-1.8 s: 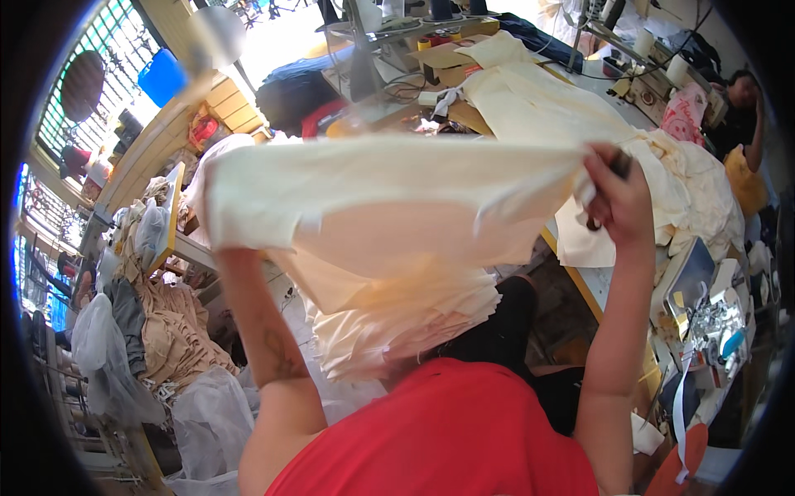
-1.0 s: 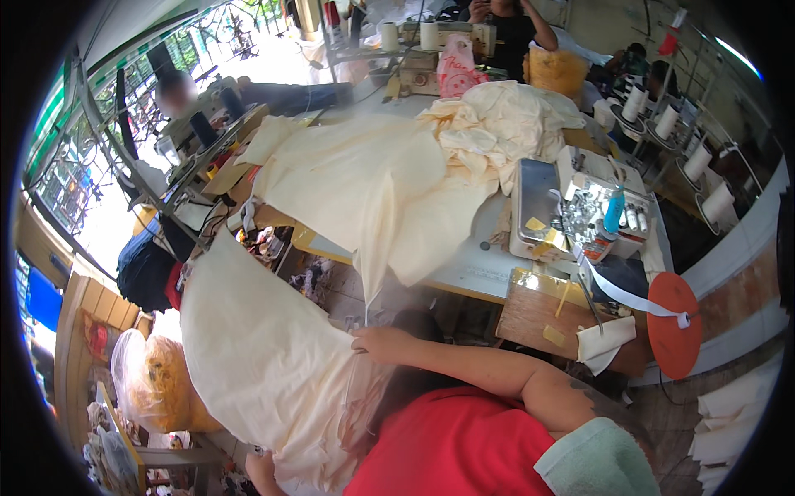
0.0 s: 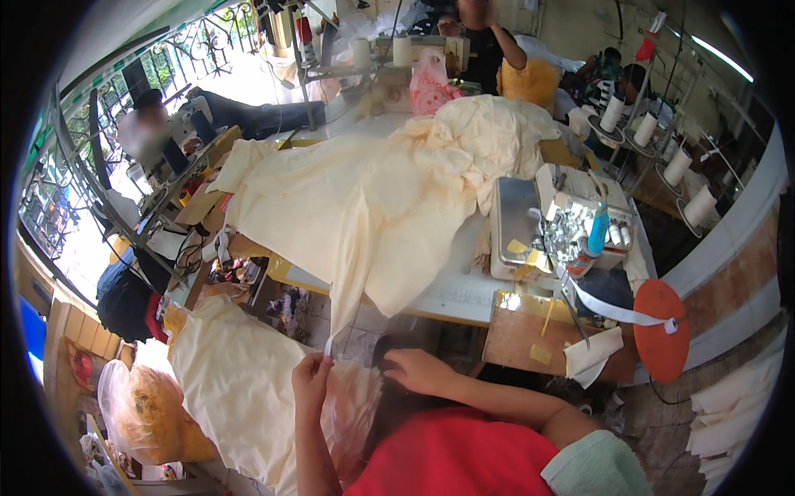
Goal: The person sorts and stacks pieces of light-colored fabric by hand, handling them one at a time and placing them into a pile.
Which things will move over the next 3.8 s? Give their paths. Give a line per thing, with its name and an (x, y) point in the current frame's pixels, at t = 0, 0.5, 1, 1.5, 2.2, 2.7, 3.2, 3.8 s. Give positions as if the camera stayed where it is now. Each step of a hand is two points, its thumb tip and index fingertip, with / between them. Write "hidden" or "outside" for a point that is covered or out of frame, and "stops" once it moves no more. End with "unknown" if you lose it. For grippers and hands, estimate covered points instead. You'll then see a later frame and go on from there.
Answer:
cream fabric piece: (366, 229) (363, 245) (361, 238) (363, 236) (293, 325) (308, 423) (241, 303) (245, 403)
black scissors: (386, 365) (360, 364) (343, 353) (430, 366) (369, 279) (495, 339) (325, 223) hidden
left hand: (326, 357)/(331, 359) (329, 368)/(332, 370) (329, 365)/(329, 369) (349, 314)/(340, 312) (190, 429)/(161, 413) (159, 450)/(139, 437) (115, 340)/(121, 332) outside/(243, 488)
right hand: (388, 373)/(389, 361) (361, 370)/(369, 364) (348, 358)/(358, 358) (424, 370)/(433, 363) (363, 278)/(360, 245) (463, 348)/(452, 338) (290, 223)/(286, 215) (321, 379)/(318, 372)

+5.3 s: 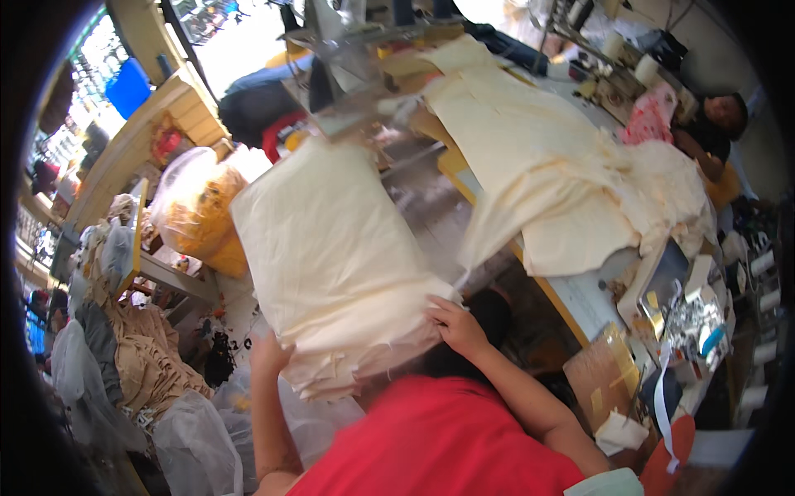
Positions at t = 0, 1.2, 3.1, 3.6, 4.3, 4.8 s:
cream fabric piece: (329, 254) (343, 275) (343, 275) hidden hidden hidden
cream fabric piece: (534, 198) (536, 210) (306, 103) (319, 251) (344, 258) (344, 258)
black scissors: hidden (474, 302) (555, 48) (518, 220) (483, 312) (461, 287)
left hand: (289, 347)/(269, 327) (448, 293)/(446, 294) (104, 154)/(105, 131) (268, 350)/(270, 340) (453, 264)/(457, 275) (439, 282)/(434, 285)
right hand: (437, 316)/(425, 302) (470, 307)/(478, 308) (497, 33)/(488, 18) (445, 310)/(428, 294) (481, 313)/(489, 310) (463, 296)/(471, 299)

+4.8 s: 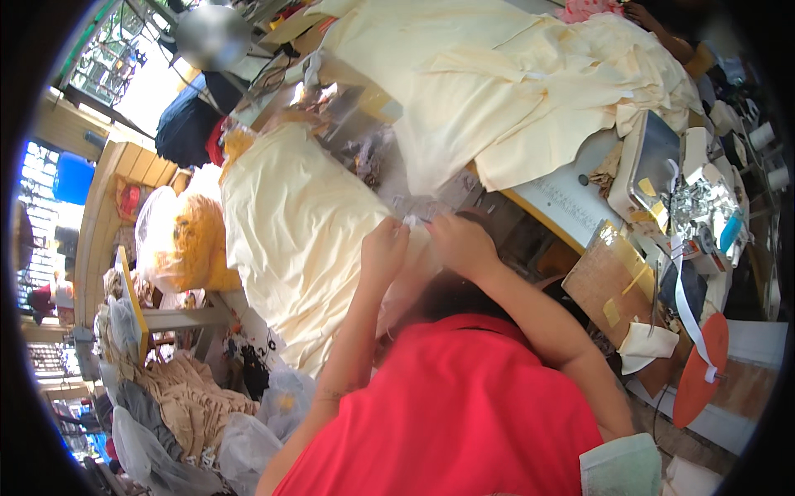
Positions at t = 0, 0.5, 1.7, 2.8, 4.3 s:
cream fabric piece: (460, 112) (473, 103) (168, 139) (297, 235) (297, 235)
cream fabric piece: hidden hidden hidden (506, 92) (250, 259)
black scissors: (427, 223) (527, 261) (414, 27) (448, 224) (451, 177)
left hand: (403, 226)/(400, 229) (416, 161)/(422, 159) (92, 295)/(79, 282) (417, 200)/(418, 204) (157, 361)/(135, 353)
right hand: (432, 232)/(442, 232) (524, 251)/(528, 247) (360, 10)/outside (449, 230)/(458, 222) (452, 176)/(427, 146)

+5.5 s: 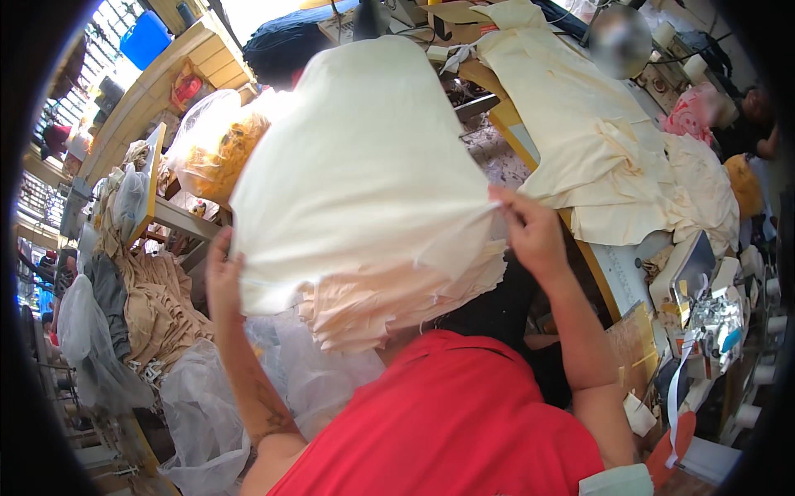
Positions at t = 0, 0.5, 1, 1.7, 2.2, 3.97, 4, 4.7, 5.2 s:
cream fabric piece: (360, 180) (398, 185) (398, 185) (398, 185) (398, 185) (398, 185) (398, 185) hidden hidden
cream fabric piece: (590, 167) (590, 167) (590, 167) (590, 167) (590, 170) (362, 142) (362, 147) (389, 194) (389, 194)
black scissors: (517, 216) (511, 280) (505, 268) (497, 250) (575, 296) (543, 187) (538, 199) (528, 288) (511, 254)
left hand: (241, 253)/(233, 229) (429, 220)/(426, 206) (480, 233)/(477, 230) (481, 259)/(497, 235) (498, 232)/(491, 222) (203, 262)/(213, 241) (219, 268)/(231, 252) (488, 226)/(481, 224) (492, 250)/(506, 230)
right hand: (505, 209)/(498, 192) (506, 278)/(509, 264) (524, 289)/(531, 279) (496, 265)/(501, 261) (574, 280)/(583, 279) (516, 184)/(511, 178) (514, 198)/(509, 190) (523, 290)/(531, 289) (507, 256)/(515, 257)

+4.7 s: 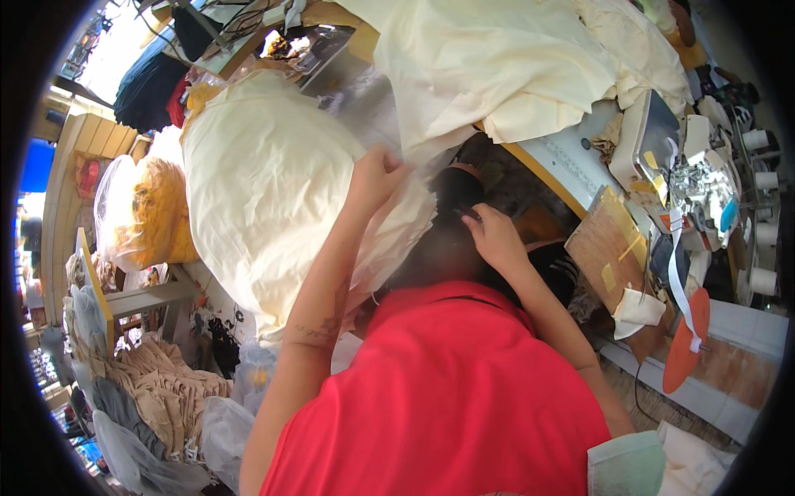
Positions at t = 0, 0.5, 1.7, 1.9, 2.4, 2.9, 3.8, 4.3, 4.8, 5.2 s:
cream fabric piece: (453, 74) (453, 74) (438, 67) (428, 64) (372, 148) (204, 76) (282, 174) stops
cream fabric piece: hidden hidden hidden hidden hidden hidden (517, 94) (517, 94) (517, 94) (543, 71)
black scissors: (470, 215) (430, 189) (567, 24) (584, 42) (707, 184) outside (444, 130) (443, 189) (481, 216) (517, 238)
left hand: (398, 166)/(390, 168) (407, 195)/(416, 165) (222, 208)/(216, 195) (168, 212)/(160, 192) (48, 317)/(43, 296) unknown
right hand: (465, 218)/(473, 213) (427, 193)/(437, 190) (560, 25)/(554, 9) (578, 37)/(570, 17) (669, 150)/(660, 120) outside (436, 218)/(418, 197) (442, 192)/(453, 193) (474, 213)/(484, 210) (505, 235)/(514, 228)

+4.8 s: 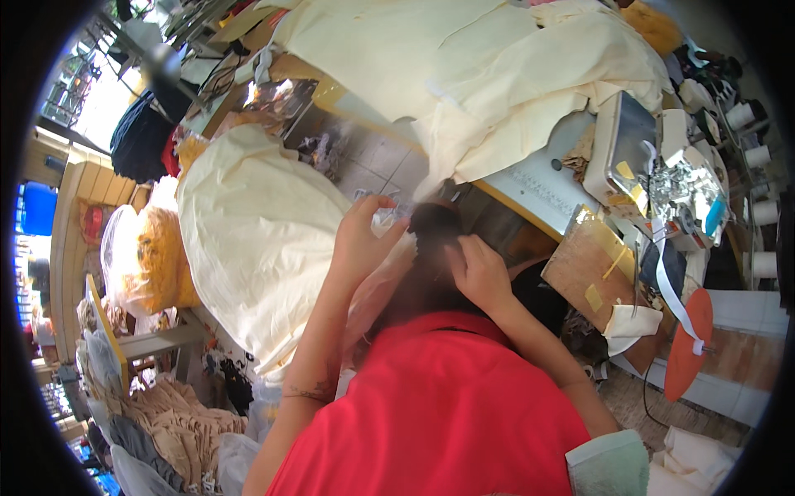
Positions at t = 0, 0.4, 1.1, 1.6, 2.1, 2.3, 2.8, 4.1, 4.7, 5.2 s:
cream fabric piece: (484, 118) (502, 96) (287, 237) (195, 221) (224, 247) (167, 216) (216, 271) (252, 256) stops
cream fabric piece: hidden hidden hidden hidden hidden hidden (494, 110) (477, 130) (487, 124) (445, 153)
black scissors: (456, 252) (490, 272) (438, 163) (433, 116) (423, 43) (343, 2) (389, 240) (399, 227) (443, 232) hidden
left hand: (397, 209)/(390, 209) (373, 146)/(375, 152) (104, 343)/(106, 326) (98, 373)/(104, 355) (155, 297)/(145, 285) (75, 277)/(70, 273) (268, 371)/(261, 355) (388, 242)/(388, 233) (401, 228)/(393, 206) (276, 231)/(278, 215)
right hand: (449, 250)/(458, 246) (477, 271)/(487, 262) (440, 167)/(435, 151) (339, 172)/(328, 121) (370, 23)/(371, 30) (272, 5)/(277, 11) (380, 238)/(372, 227) (401, 235)/(413, 236) (440, 237)/(451, 237) (525, 195)/(533, 150)

